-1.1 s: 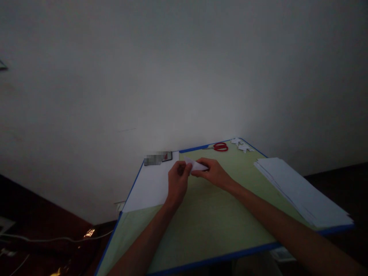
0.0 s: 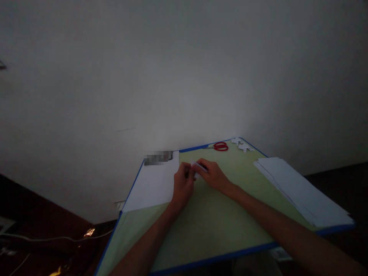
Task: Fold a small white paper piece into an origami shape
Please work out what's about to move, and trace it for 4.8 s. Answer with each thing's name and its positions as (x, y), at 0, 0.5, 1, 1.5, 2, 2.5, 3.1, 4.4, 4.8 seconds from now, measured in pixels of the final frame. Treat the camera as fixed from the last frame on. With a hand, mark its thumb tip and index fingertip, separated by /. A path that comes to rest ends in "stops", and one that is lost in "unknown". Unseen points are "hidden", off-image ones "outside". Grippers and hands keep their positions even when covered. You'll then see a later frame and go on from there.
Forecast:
small folded white paper: (197, 169) (195, 173) (193, 175) (192, 173) (188, 168) (194, 163) (194, 166) (194, 163) (195, 164)
left hand: (196, 166)/(193, 170) (192, 163)/(192, 171) (186, 165)/(188, 170) (184, 164)/(187, 169) (177, 161)/(178, 164) (192, 164)/(190, 162) (194, 167)/(193, 166) (193, 165)/(190, 163) (190, 163)/(190, 161)
right hand: (193, 166)/(195, 171) (193, 167)/(194, 174) (191, 170)/(191, 178) (191, 170)/(189, 176) (192, 169)/(189, 165) (198, 164)/(198, 165) (196, 167)/(196, 165) (199, 164)/(199, 165) (199, 165)/(200, 165)

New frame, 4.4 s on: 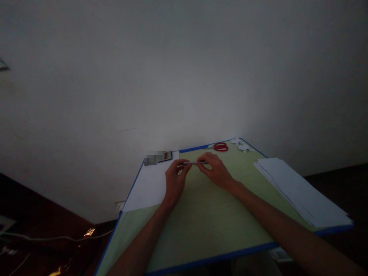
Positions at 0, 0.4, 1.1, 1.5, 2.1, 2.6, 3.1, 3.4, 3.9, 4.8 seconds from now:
small folded white paper: (193, 163) (194, 163) (194, 167) (190, 171) (186, 174) (184, 172) (185, 173) (191, 163) stops
left hand: (191, 164)/(189, 162) (188, 163)/(189, 161) (187, 163)/(187, 164) (182, 164)/(184, 167) (178, 161)/(181, 169) (175, 160)/(178, 167) (174, 161)/(178, 165) (188, 162)/(188, 162) (189, 164)/(189, 165) (197, 168)/(197, 171)
right hand: (198, 164)/(198, 165) (198, 164)/(198, 165) (195, 167)/(196, 168) (190, 173)/(192, 174) (185, 178)/(188, 180) (186, 177)/(187, 179) (188, 177)/(190, 176) (193, 166)/(195, 167) (193, 166)/(195, 165) (196, 162)/(196, 164)

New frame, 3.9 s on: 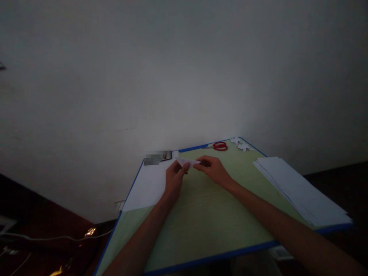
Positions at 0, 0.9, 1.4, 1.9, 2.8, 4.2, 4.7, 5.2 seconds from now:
left hand: (189, 164)/(189, 164) (197, 167)/(197, 170) (199, 168)/(199, 173) (192, 162)/(196, 169) (184, 161)/(185, 165) (186, 160)/(184, 159) (188, 159)/(187, 162) (187, 160)/(186, 162)
right hand: (193, 165)/(195, 164) (196, 161)/(196, 163) (199, 158)/(200, 160) (200, 158)/(202, 158) (201, 158)/(202, 161) (200, 157)/(199, 159) (198, 159)/(197, 161) (196, 166)/(196, 162)

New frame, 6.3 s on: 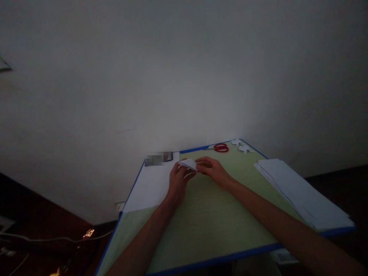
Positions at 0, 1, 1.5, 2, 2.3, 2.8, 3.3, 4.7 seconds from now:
small folded white paper: (189, 164) (196, 162) (192, 163) (190, 166) (190, 167) (191, 168) (191, 168) (196, 174)
left hand: (190, 165)/(189, 161) (194, 166)/(190, 169) (197, 168)/(195, 166) (189, 164)/(189, 163) (189, 164)/(189, 164) (192, 166)/(191, 164) (192, 168)/(188, 165) (194, 165)/(194, 164)
right hand: (196, 167)/(196, 163) (200, 159)/(202, 155) (196, 164)/(198, 156) (200, 168)/(193, 162) (199, 169)/(193, 163) (196, 164)/(196, 163) (197, 167)/(195, 165) (195, 166)/(193, 162)

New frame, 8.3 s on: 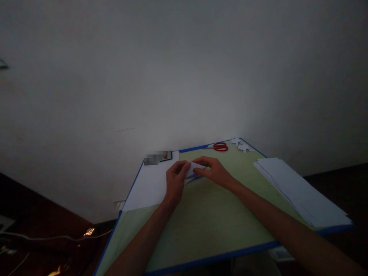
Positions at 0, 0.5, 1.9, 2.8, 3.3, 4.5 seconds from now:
left hand: (190, 164)/(190, 165) (197, 168)/(195, 165) (195, 173)/(195, 172) (194, 172)/(194, 170) (194, 173)/(194, 171) (199, 174)/(198, 172)
right hand: (194, 170)/(191, 164) (196, 168)/(197, 162) (199, 171)/(194, 169) (198, 169)/(192, 161) (198, 167)/(191, 160) (197, 163)/(196, 165)

